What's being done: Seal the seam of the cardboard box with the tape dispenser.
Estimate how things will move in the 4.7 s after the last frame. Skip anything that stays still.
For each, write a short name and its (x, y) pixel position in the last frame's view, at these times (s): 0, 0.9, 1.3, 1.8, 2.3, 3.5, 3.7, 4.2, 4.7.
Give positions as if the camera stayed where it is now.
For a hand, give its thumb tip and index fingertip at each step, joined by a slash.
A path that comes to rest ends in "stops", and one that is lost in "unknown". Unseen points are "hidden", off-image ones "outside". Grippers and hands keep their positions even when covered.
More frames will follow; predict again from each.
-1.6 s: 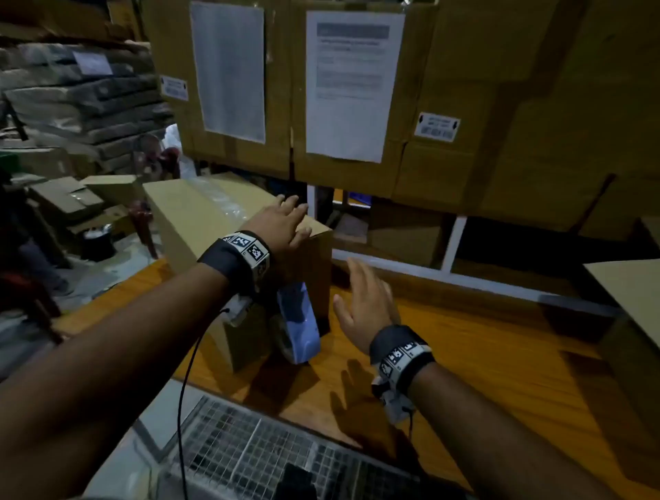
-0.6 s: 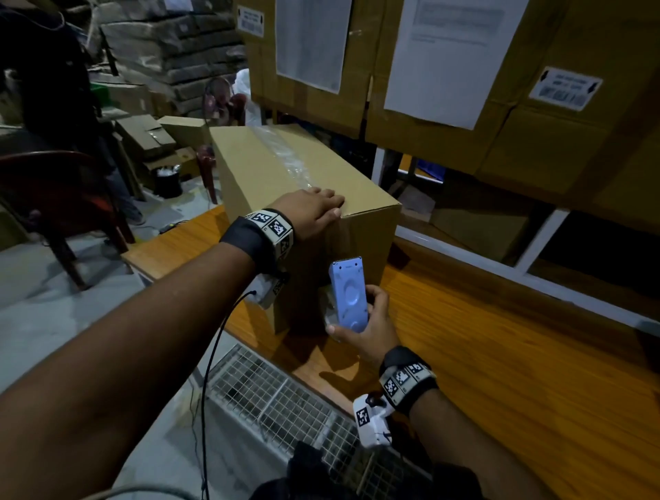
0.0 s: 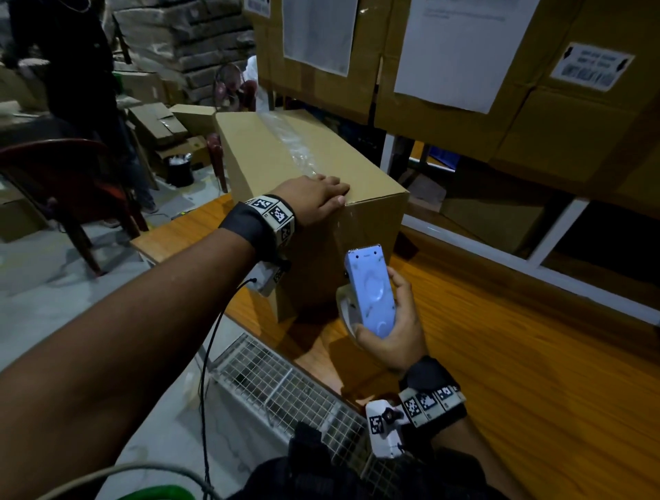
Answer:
blue tape dispenser with clear tape roll: (368, 295) (380, 294) (382, 293) (372, 296) (375, 297) (372, 292) (372, 290) (400, 312) (444, 357)
right hand: (355, 328)/(384, 271) (375, 329)/(396, 265) (376, 329)/(397, 263) (366, 318)/(379, 266) (374, 294)/(373, 260) (367, 277)/(363, 259) (370, 270)/(362, 265) (386, 334)/(408, 285) (430, 377)/(458, 331)

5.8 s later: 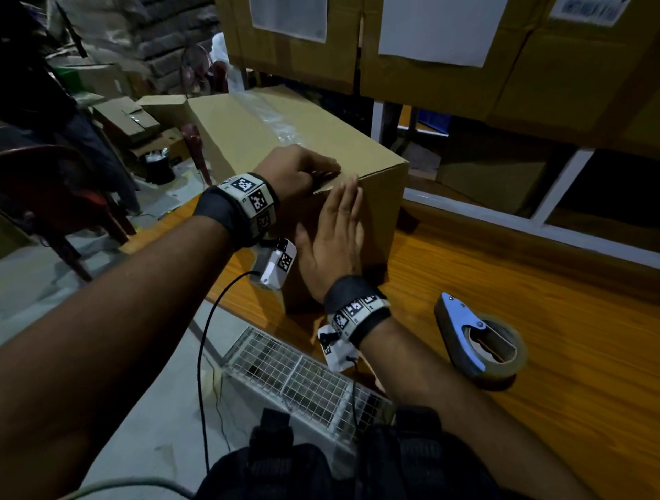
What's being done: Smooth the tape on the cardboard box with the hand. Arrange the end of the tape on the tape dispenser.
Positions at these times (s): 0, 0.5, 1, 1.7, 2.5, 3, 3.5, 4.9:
blue tape dispenser with clear tape roll: (478, 341) (478, 341) (478, 341) (478, 341) (460, 325) (453, 318) (483, 347) (529, 349)
left hand: (301, 178)/(334, 163) (300, 180)/(335, 165) (346, 196)/(350, 162) (323, 192)/(317, 152) (327, 192)/(312, 155) (323, 214)/(332, 165) (390, 269)/(427, 226) (481, 341)/(469, 311)
right hand: (300, 221)/(343, 185) (305, 249)/(354, 216) (301, 259)/(338, 225) (349, 231)/(350, 171) (349, 244)/(335, 179) (434, 311)/(431, 283) (481, 357)/(480, 328) (491, 372)/(494, 352)

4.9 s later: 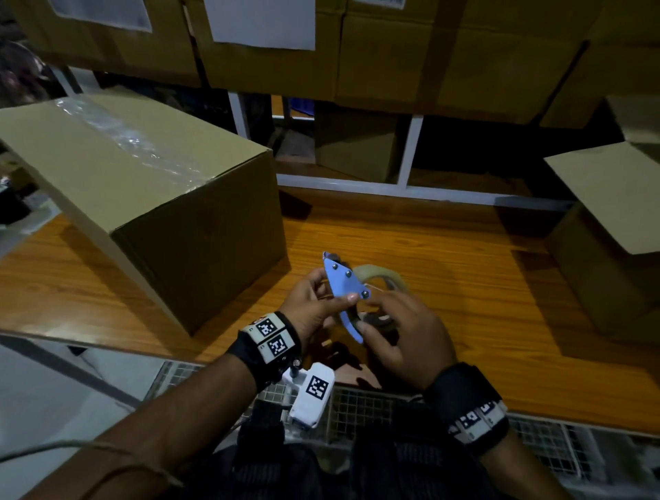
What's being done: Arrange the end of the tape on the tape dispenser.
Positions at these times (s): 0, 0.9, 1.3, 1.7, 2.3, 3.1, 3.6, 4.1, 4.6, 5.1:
blue tape dispenser with clear tape roll: (356, 296) (348, 303) (349, 307) (358, 307) (368, 297) (383, 295) (360, 298) (349, 294) (362, 299) (413, 310)
left hand: (356, 301)/(346, 276) (350, 328)/(351, 278) (356, 331)/(355, 287) (380, 333)/(373, 287) (380, 320)/(378, 275) (396, 320)/(390, 271) (374, 325)/(367, 278) (357, 321)/(357, 272) (362, 320)/(368, 276) (432, 337)/(410, 287)
right hand: (361, 325)/(364, 307) (372, 281)/(370, 266) (378, 291)/(371, 290) (381, 293)/(378, 290) (403, 277)/(416, 273) (427, 267)/(442, 268) (393, 294)/(412, 264) (375, 286)/(384, 283) (396, 296)/(397, 303) (463, 306)/(470, 278)

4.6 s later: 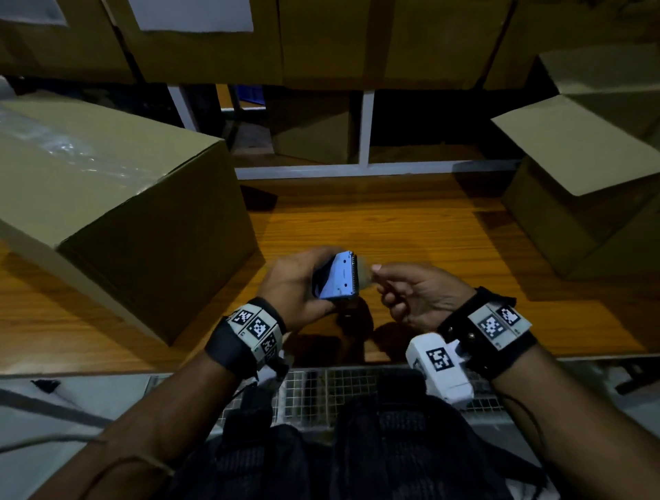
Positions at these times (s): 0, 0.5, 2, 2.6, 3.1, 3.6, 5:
blue tape dispenser with clear tape roll: (339, 277) (372, 282) (352, 278) (388, 283) (403, 295) stops
left hand: (342, 298)/(342, 254) (411, 303)/(384, 258) (373, 293)/(352, 266) (401, 290)/(403, 246) (466, 271)/(440, 276) (456, 245)/(460, 248) (457, 280)/(477, 281)
right hand: (372, 269)/(373, 276) (436, 268)/(439, 241) (452, 218)/(453, 222) (479, 259)/(479, 254) (499, 280)/(505, 270) (496, 274)/(505, 263) (464, 290)/(469, 289)

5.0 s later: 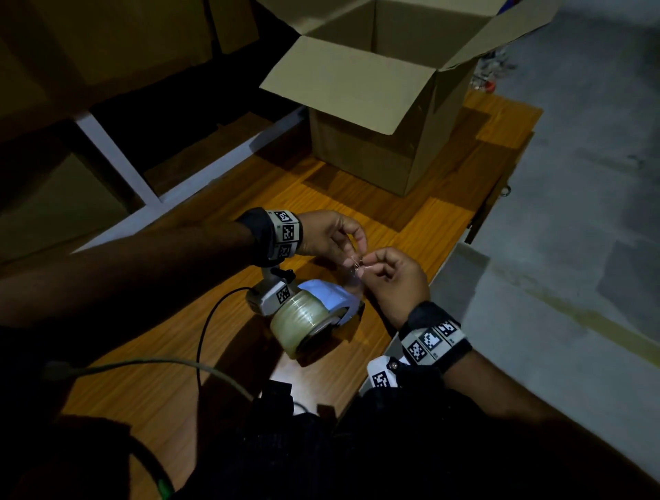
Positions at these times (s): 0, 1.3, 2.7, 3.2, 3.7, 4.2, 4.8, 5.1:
blue tape dispenser with clear tape roll: (315, 315) (315, 315) (315, 315) (315, 315) (311, 317) (316, 324) (300, 276) (303, 280)
left hand: (348, 266)/(363, 254) (343, 272)/(354, 264) (338, 278)/(343, 277) (338, 257)/(341, 268) (349, 287)/(336, 296) (335, 290)/(340, 288) (291, 285)/(313, 267) (293, 295)/(312, 275)
right hand: (360, 271)/(364, 267) (359, 271)/(362, 262) (355, 288)/(348, 285) (358, 319)/(344, 291) (350, 320)/(343, 291) (350, 329)/(346, 302) (302, 318)/(307, 286) (308, 327)/(306, 295)

